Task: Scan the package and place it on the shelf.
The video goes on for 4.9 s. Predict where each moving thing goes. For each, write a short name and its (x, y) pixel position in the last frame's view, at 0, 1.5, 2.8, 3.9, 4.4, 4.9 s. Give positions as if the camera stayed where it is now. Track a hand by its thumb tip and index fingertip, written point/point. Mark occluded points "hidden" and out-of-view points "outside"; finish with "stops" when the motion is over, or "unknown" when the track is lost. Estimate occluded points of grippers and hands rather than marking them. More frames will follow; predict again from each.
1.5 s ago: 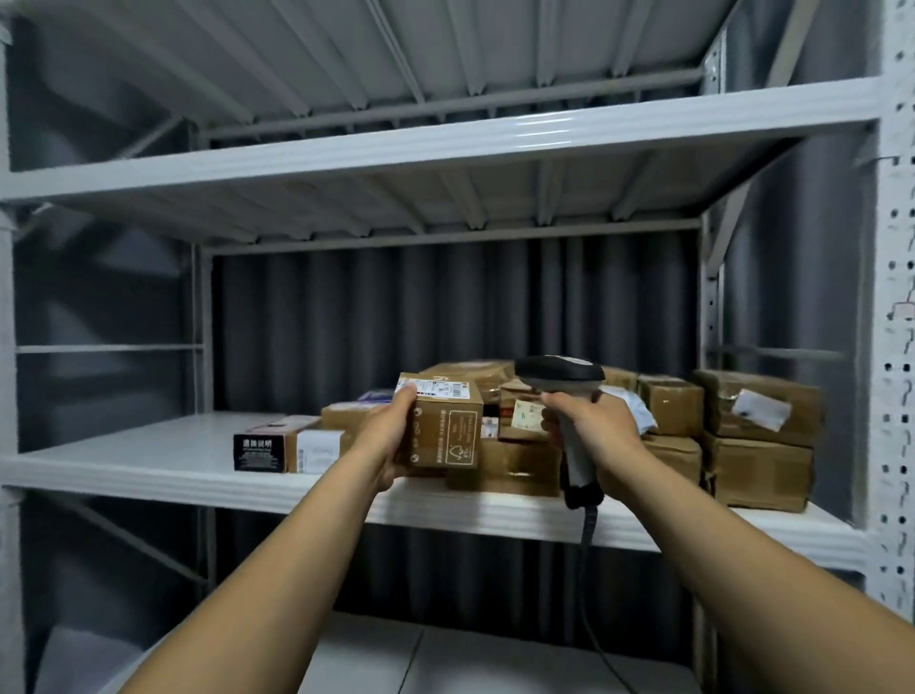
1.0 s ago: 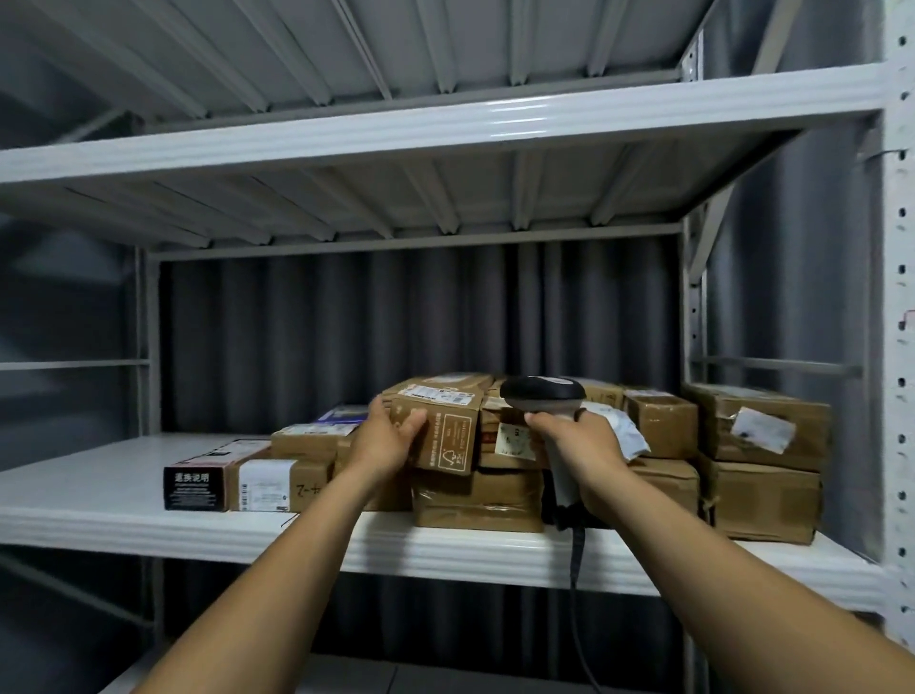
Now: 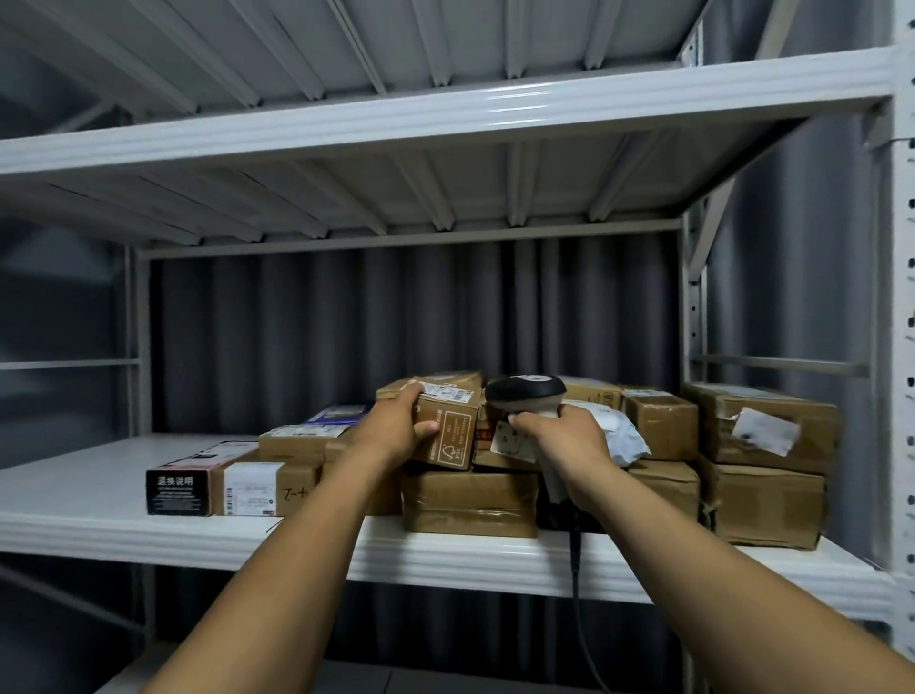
handheld barcode scanner: (532, 406) outside outside outside outside outside
left hand: (435, 421)/(419, 380) outside outside outside outside outside
right hand: (511, 411)/(527, 417) outside outside outside outside outside

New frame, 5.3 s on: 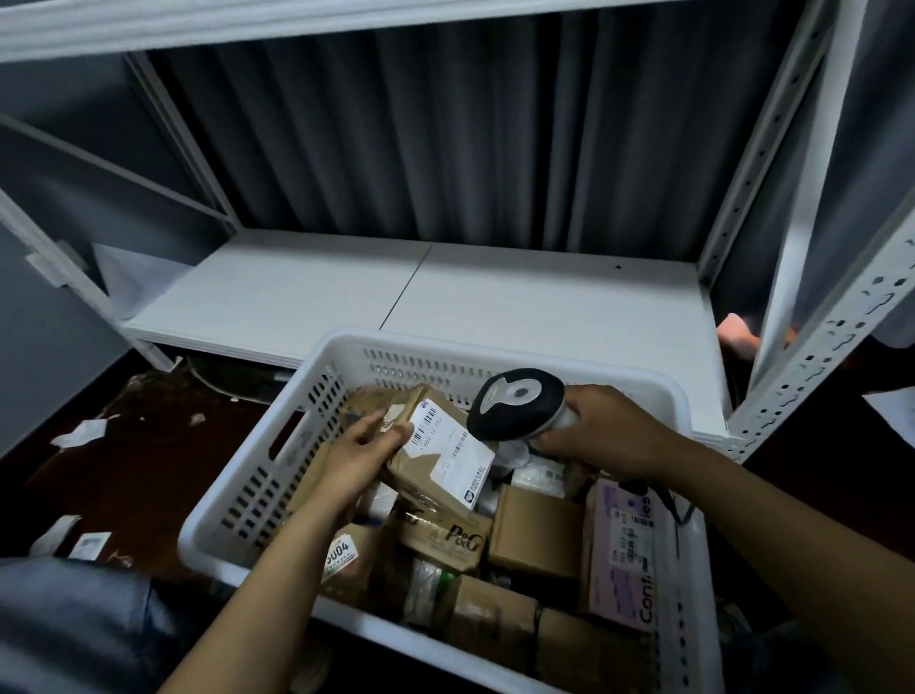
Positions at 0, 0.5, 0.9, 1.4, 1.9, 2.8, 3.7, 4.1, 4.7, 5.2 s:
handheld barcode scanner: (523, 411) (530, 397) (523, 392) (496, 345) outside outside outside outside outside outside
taped cardboard box with white label: (436, 454) (438, 452) (441, 447) (359, 369) outside outside outside outside outside outside
left hand: (410, 425)/(392, 411) (413, 420)/(396, 408) (414, 418)/(399, 412) (305, 340)/(336, 365) outside/(59, 24) outside outside outside outside outside
right hand: (534, 438)/(538, 428) (544, 430)/(549, 429) (536, 425)/(540, 421) (473, 376)/(482, 368) outside outside outside outside outside outside

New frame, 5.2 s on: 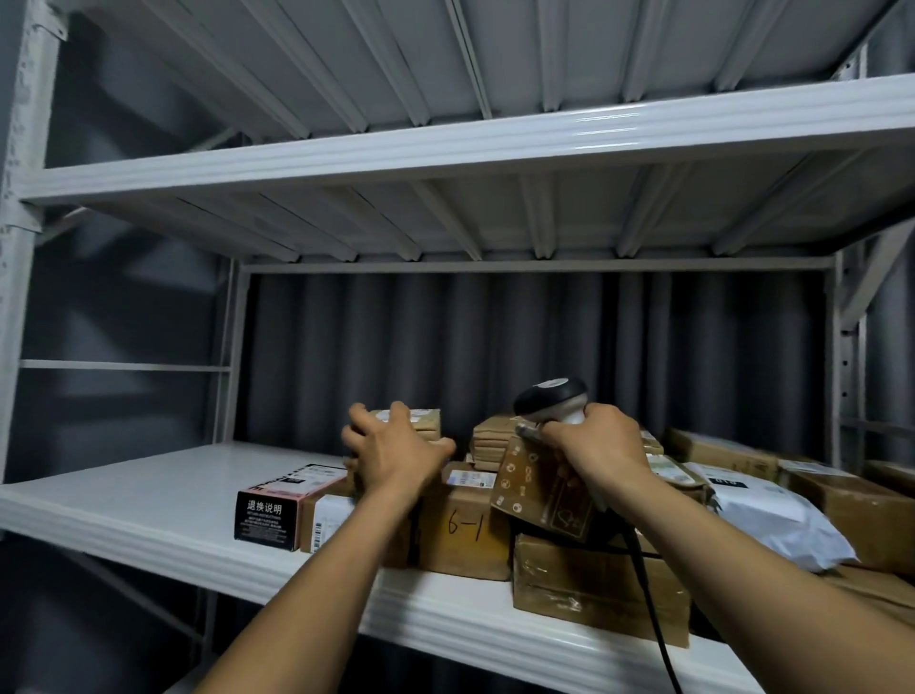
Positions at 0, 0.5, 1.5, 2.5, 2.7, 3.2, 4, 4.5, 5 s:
handheld barcode scanner: (556, 406) (555, 406) (567, 439) outside outside outside outside outside outside
taped cardboard box with white label: (407, 434) (432, 432) (442, 446) stops
left hand: (447, 439)/(406, 412) (448, 452)/(429, 402) (425, 492)/(422, 433) outside outside unknown
right hand: (536, 420)/(559, 430) (536, 418)/(558, 429) (554, 462)/(570, 474) outside outside outside outside outside outside

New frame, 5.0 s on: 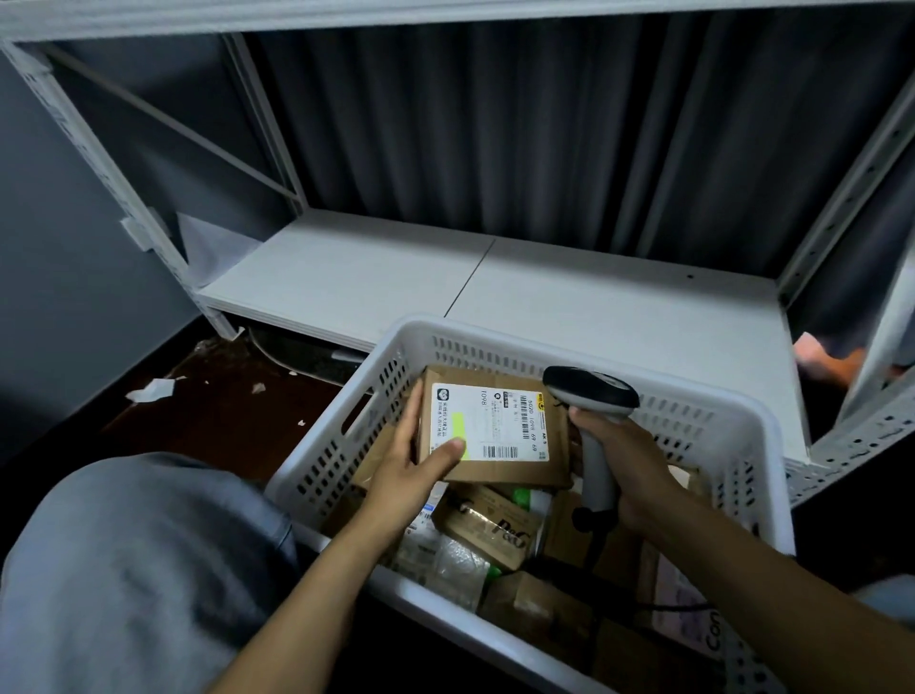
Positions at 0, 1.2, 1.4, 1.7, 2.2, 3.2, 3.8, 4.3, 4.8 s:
handheld barcode scanner: (593, 409) (564, 429) (564, 432) (577, 403) (565, 242) outside outside outside outside
cardboard box with red Chinese characters: (493, 428) (439, 449) (446, 449) (453, 436) (330, 252) outside outside outside outside
left hand: (458, 445)/(421, 376) (395, 461)/(387, 398) (401, 459)/(393, 396) (413, 442)/(393, 383) (316, 270)/(263, 194) outside outside outside outside
right hand: (569, 409)/(563, 407) (583, 460)/(582, 442) (585, 465)/(580, 447) (583, 438)/(579, 413) (519, 262)/(531, 262) outside outside outside outside

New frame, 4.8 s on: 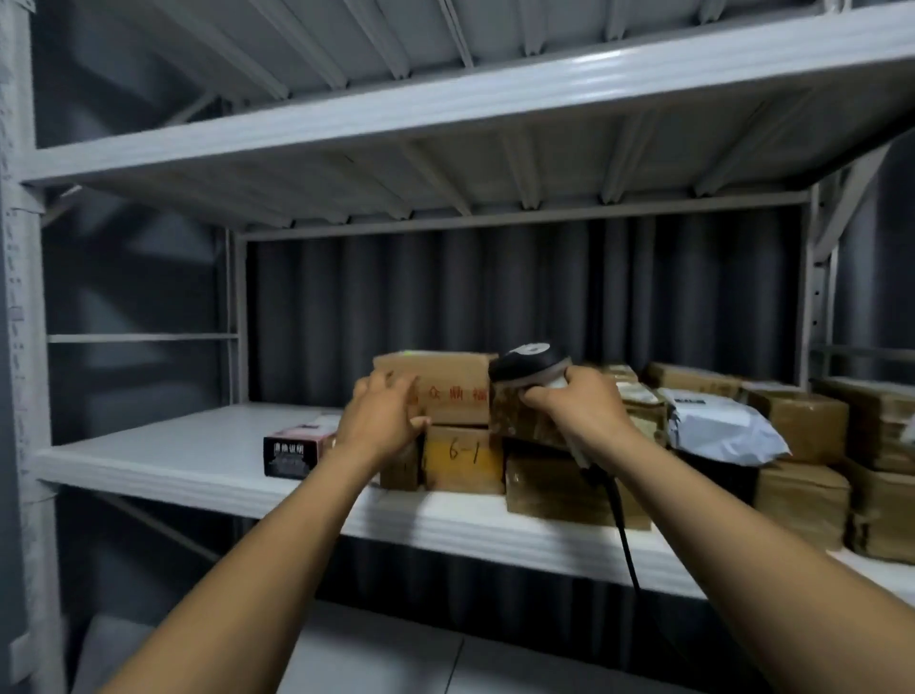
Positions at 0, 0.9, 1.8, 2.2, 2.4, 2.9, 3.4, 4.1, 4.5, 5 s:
handheld barcode scanner: (535, 372) outside outside outside outside outside outside outside outside outside
left hand: (428, 415)/(412, 368) outside outside outside outside outside outside outside outside outside
right hand: (522, 388)/(532, 388) outside outside outside outside outside outside outside outside outside

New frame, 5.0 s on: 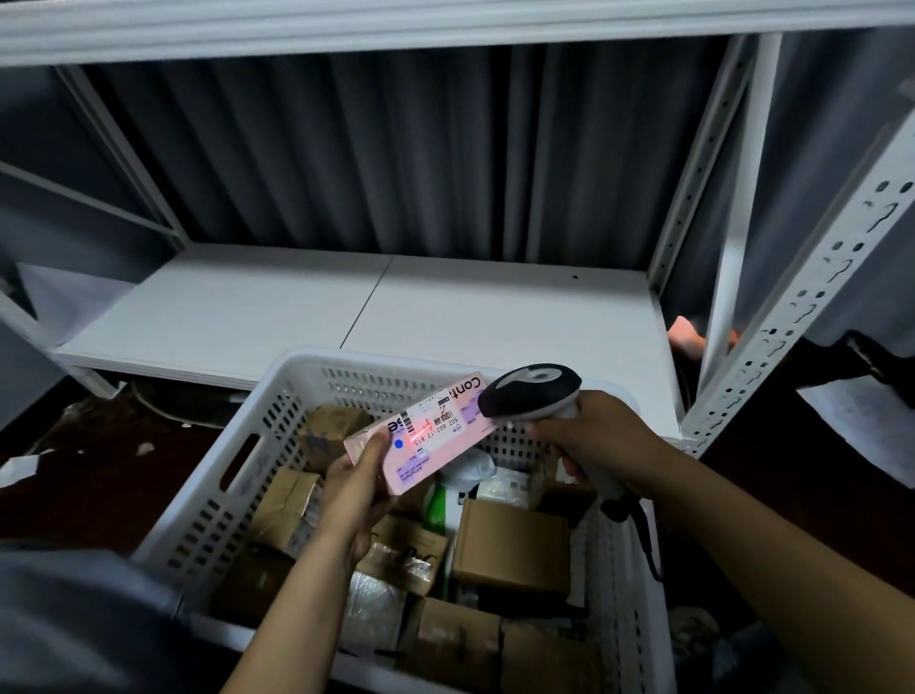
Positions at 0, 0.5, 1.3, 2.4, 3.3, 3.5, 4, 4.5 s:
handheld barcode scanner: (536, 399) (524, 366) outside outside outside outside outside (444, 355)
pink printed box: (426, 432) (401, 399) outside outside outside outside outside outside
left hand: (387, 432)/(399, 441) (349, 398)/(373, 419) outside outside outside outside (138, 104)/(87, 17) (338, 404)/(328, 352)
right hand: (530, 425)/(546, 443) (508, 391)/(524, 396) outside outside outside outside outside/(232, 22) (439, 389)/(457, 387)

